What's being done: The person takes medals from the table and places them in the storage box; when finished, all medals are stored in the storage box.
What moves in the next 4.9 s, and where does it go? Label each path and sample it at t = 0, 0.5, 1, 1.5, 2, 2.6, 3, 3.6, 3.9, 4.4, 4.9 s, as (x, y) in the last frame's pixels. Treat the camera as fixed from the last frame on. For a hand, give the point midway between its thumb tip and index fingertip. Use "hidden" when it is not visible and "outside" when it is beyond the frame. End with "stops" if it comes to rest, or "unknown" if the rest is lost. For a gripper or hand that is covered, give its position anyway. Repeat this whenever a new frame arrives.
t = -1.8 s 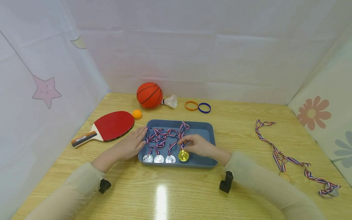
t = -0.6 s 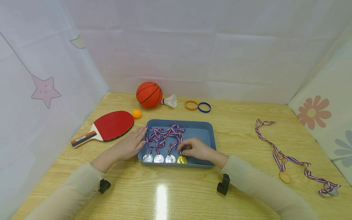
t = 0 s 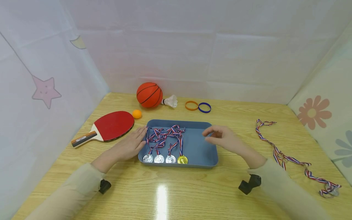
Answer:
bronze medal with striped ribbon: (286, 177) (286, 177) (286, 177) (286, 177) (286, 177) (288, 172) (290, 163) (278, 145) (276, 135) (273, 119) (257, 101)
right hand: (200, 138) (249, 135) (278, 151) (278, 168) (276, 170) (279, 160) (278, 152) (274, 136) (272, 127) (267, 108) (252, 89)

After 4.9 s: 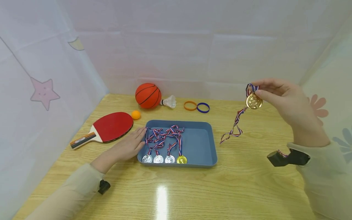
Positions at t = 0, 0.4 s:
bronze medal with striped ribbon: (254, 101) (233, 94)
right hand: (250, 89) (228, 80)

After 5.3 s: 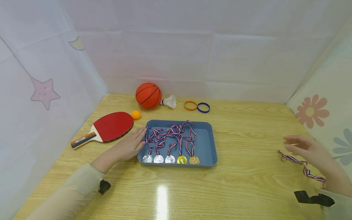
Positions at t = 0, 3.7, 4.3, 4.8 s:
silver medal with striped ribbon: hidden hidden (321, 147) (310, 122)

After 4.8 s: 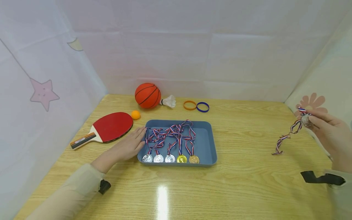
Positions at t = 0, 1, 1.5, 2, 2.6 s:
silver medal with striped ribbon: (307, 120) (235, 96) (212, 118) (207, 140) (204, 159)
right hand: (302, 113) (232, 90) (207, 113) (201, 134) (199, 154)

